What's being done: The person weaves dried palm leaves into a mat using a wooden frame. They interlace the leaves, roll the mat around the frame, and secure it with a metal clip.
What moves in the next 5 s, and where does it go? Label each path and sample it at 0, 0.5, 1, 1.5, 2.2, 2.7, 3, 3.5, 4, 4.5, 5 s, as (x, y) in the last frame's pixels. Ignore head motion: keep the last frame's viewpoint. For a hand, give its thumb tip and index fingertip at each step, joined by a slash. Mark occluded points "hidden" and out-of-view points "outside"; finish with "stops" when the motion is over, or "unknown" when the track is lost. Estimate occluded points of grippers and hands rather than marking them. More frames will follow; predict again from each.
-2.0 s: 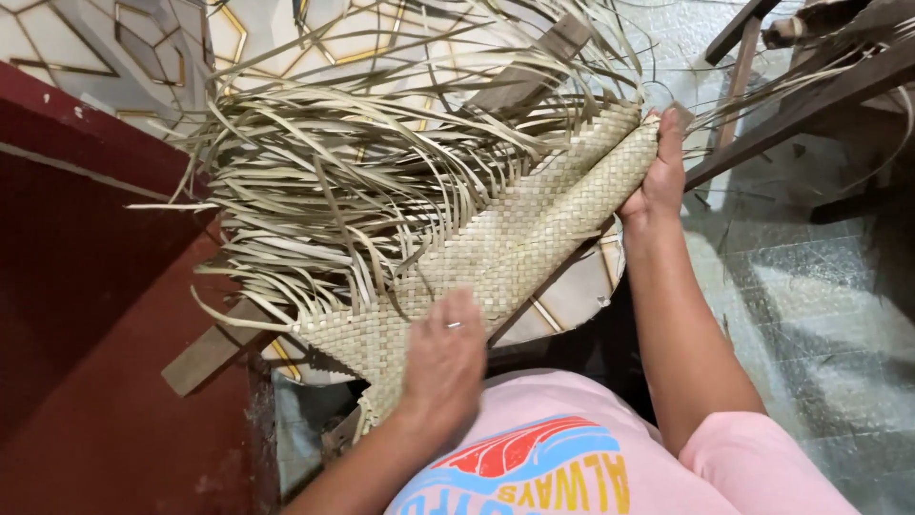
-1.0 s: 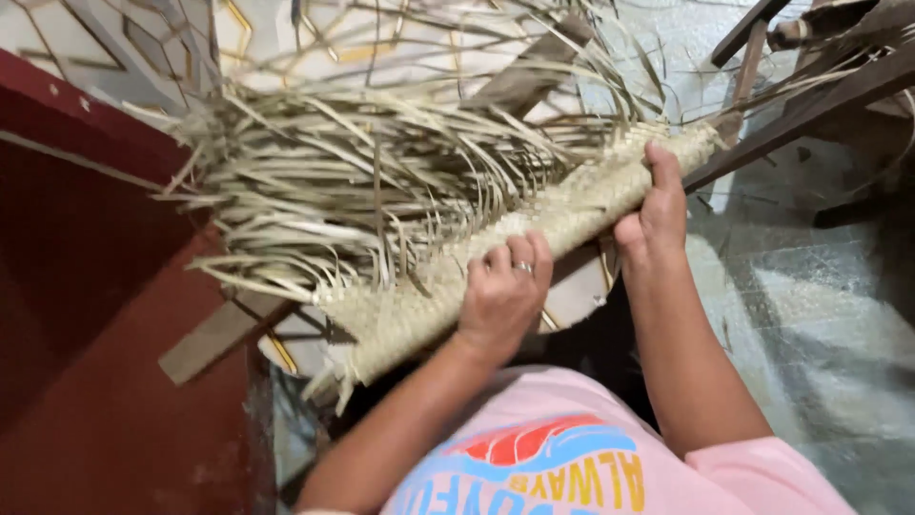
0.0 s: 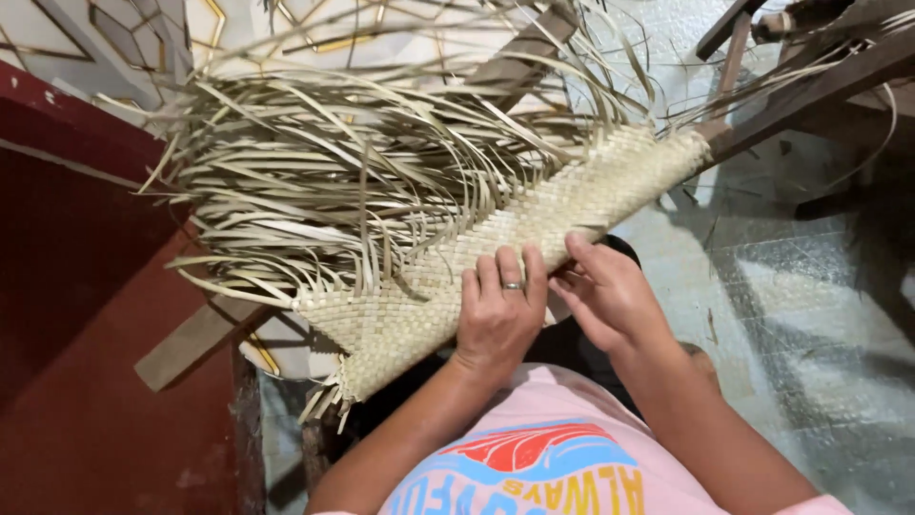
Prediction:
woven palm leaf mat with loose strands: (493, 246) (504, 255) (500, 244) (500, 272) (460, 284) (440, 287) (444, 280) (436, 265) (438, 249) (442, 244) (432, 243)
wooden core slat of the mat roll: (522, 257) (529, 268) (515, 244) (515, 293) (471, 312) (466, 300) (463, 301) (442, 279) (440, 259) (433, 256) (425, 251)
left hand: (526, 268)/(528, 247) (540, 291)/(535, 266) (534, 259)/(503, 232) (531, 302)/(547, 281) (473, 322)/(489, 306) (468, 301)/(477, 287) (466, 313)/(472, 292) (461, 286)/(447, 255) (468, 270)/(423, 231) (429, 264)/(437, 249) (419, 267)/(425, 240)
right hand: (576, 235)/(573, 264) (558, 243)/(566, 235) (521, 203)/(522, 231) (677, 215)/(712, 186) (627, 177)/(625, 164) (629, 124)/(650, 127) (476, 281)/(492, 285) (560, 174)/(551, 193) (631, 79)/(627, 86) (474, 249)/(476, 233) (584, 55)/(589, 20)

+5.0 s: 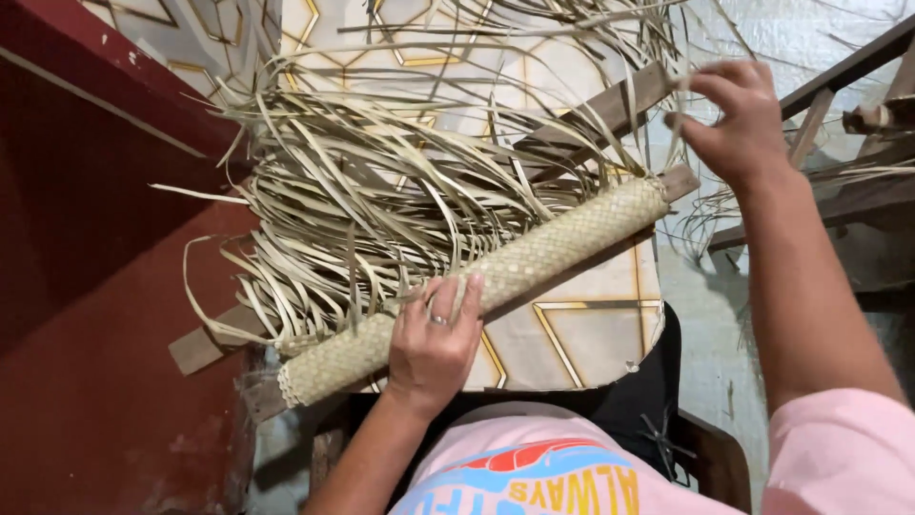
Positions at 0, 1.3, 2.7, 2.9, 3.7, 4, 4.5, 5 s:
woven palm leaf mat with loose strands: (483, 282) (473, 263) (485, 268) (484, 264) (475, 258) (472, 257) (477, 261) (481, 263)
wooden core slat of the mat roll: (475, 289) (468, 272) (474, 282) (473, 279) (465, 275) (463, 273) (467, 275) (474, 274)
left hand: (465, 302)/(477, 279) (467, 290)/(458, 246) (483, 300)/(469, 255) (483, 299)/(468, 252) (485, 287)/(462, 250) (483, 285)/(461, 246) (489, 294)/(466, 248) (490, 298)/(469, 247)
right hand: (666, 119)/(679, 86) (602, 144)/(598, 102) (663, 145)/(673, 171) (661, 150)/(673, 164) (651, 141)/(656, 160) (663, 135)/(665, 163) (659, 153)/(656, 176) (669, 159)/(668, 178)

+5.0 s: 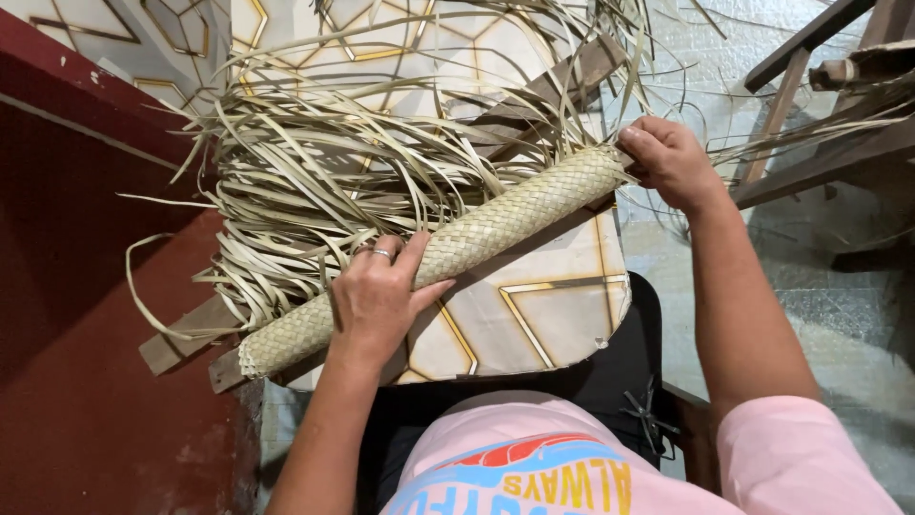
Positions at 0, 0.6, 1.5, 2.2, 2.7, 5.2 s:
left hand: (450, 287)/(424, 238) (448, 295)/(426, 239) (458, 274)/(424, 239) (459, 292)/(429, 236) (454, 303)/(435, 237) (451, 298)/(424, 258)
right hand: (622, 132)/(623, 151) (626, 154)/(623, 142) (609, 145)/(613, 149) (627, 160)/(627, 164) (592, 60)/(604, 79) unknown

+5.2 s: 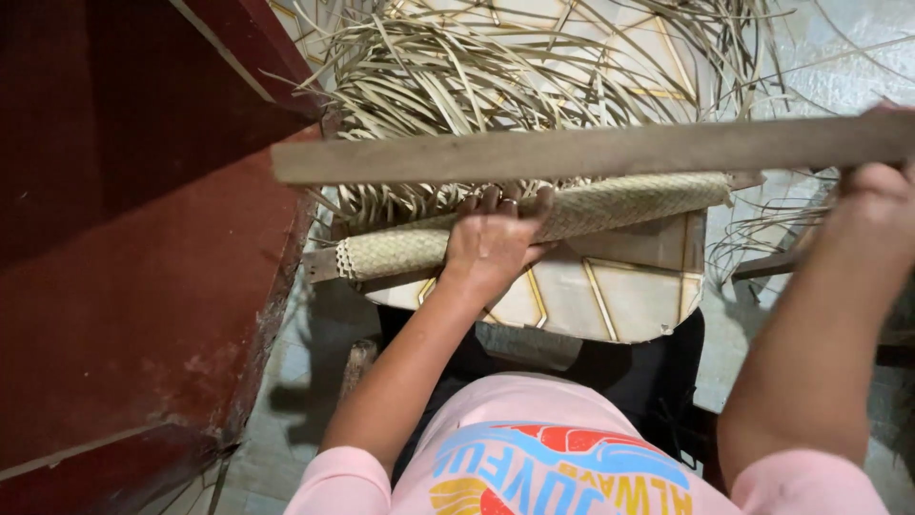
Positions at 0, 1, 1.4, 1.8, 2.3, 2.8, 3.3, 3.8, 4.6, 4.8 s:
woven palm leaf mat with loose strands: (550, 217) (539, 218) (533, 214) (509, 206) (518, 204) (516, 209) (511, 204) (516, 203) (569, 197) (565, 202)
wooden core slat of the mat roll: (536, 222) (543, 216) (537, 215) (515, 209) (521, 212) (524, 217) (520, 215) (520, 215) (567, 208) (563, 207)
left hand: (545, 248)/(542, 200) (538, 243)/(531, 189) (509, 223)/(509, 204) (493, 236)/(494, 248) (325, 258)/(320, 248) (341, 263)/(342, 257) (356, 261)/(354, 262) (342, 251)/(341, 241) (383, 251)/(388, 242) (409, 247)/(399, 243)

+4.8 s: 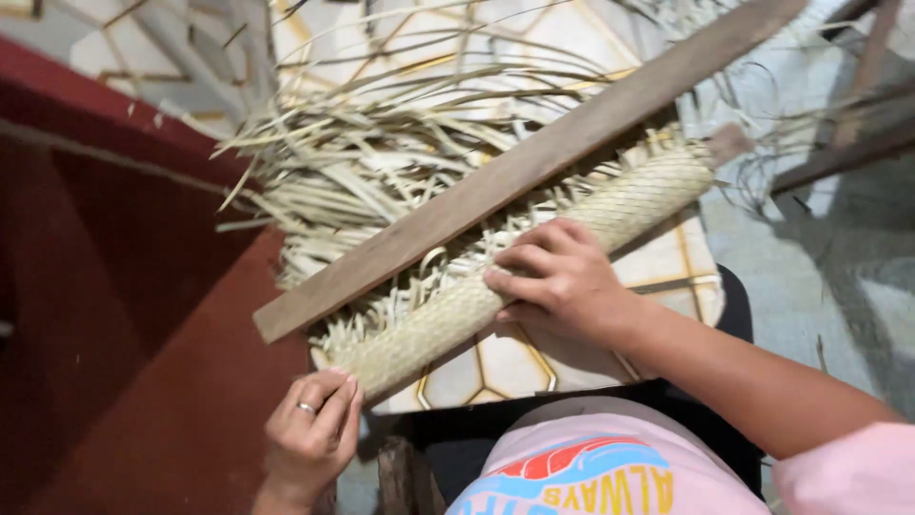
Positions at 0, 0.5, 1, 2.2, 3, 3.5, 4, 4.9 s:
woven palm leaf mat with loose strands: (518, 265) (522, 251) (515, 235) (504, 252) (509, 255) (498, 253) (498, 253) (448, 319)
long flat wooden slat: (532, 162) (532, 162) (532, 162) (532, 162) (532, 162) (562, 131) (499, 243) (456, 251)
wooden core slat of the mat roll: (518, 272) (513, 273) (517, 258) (502, 270) (511, 276) (502, 274) (502, 274) (470, 310)
left hand: (365, 388)/(352, 389) (584, 204)/(575, 213) (619, 231)/(610, 178) (636, 233)/(619, 184) (667, 211)/(694, 161) (703, 191)/(708, 200) (298, 190)/(344, 273) (434, 343)/(432, 326)
right hand: (489, 318)/(489, 279) (495, 300)/(504, 279) (712, 145)/(715, 124) (690, 154)/(693, 138) (630, 140)/(604, 90) (619, 111)/(596, 79) (604, 257)/(581, 198) (599, 248)/(582, 190)

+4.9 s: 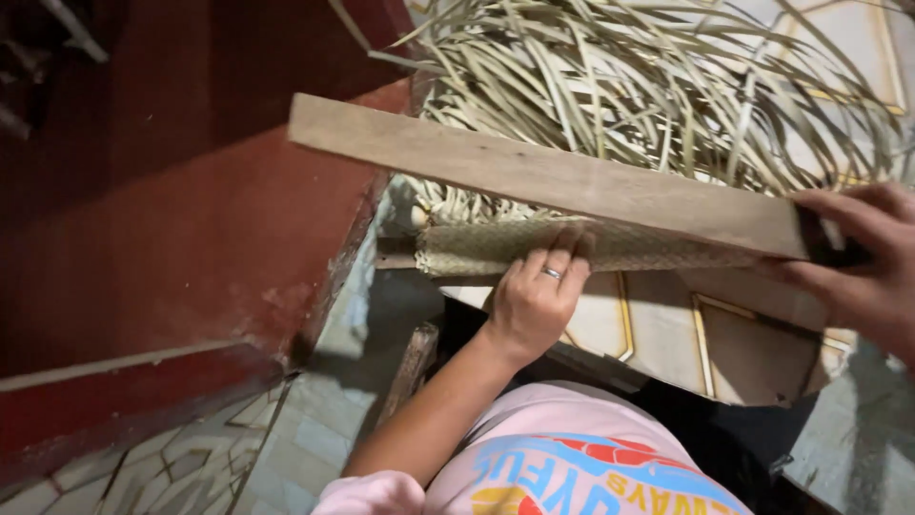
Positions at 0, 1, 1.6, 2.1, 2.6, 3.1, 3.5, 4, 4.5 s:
woven palm leaf mat with loose strands: (615, 243) (608, 224) (677, 227) (691, 236) (684, 231) (676, 254) (703, 271) (757, 300) (792, 312)
long flat wooden slat: (615, 193) (633, 239) (662, 235) (651, 238) (645, 238) (641, 255) (664, 263) (721, 267) (769, 270)
left hand: (575, 260)/(588, 242) (586, 355)/(588, 343) (597, 282)/(637, 215) (619, 287)/(610, 219) (625, 283)/(612, 215) (591, 298)/(588, 237) (653, 305)/(671, 227) outside outside
right hand: (773, 263)/(800, 198) (778, 258)/(759, 187) (759, 266)/(761, 214) (724, 255)/(704, 232) (689, 265)/(675, 222) (723, 295)/(733, 253) (732, 273)/(725, 245) (773, 273)/(792, 283) outside

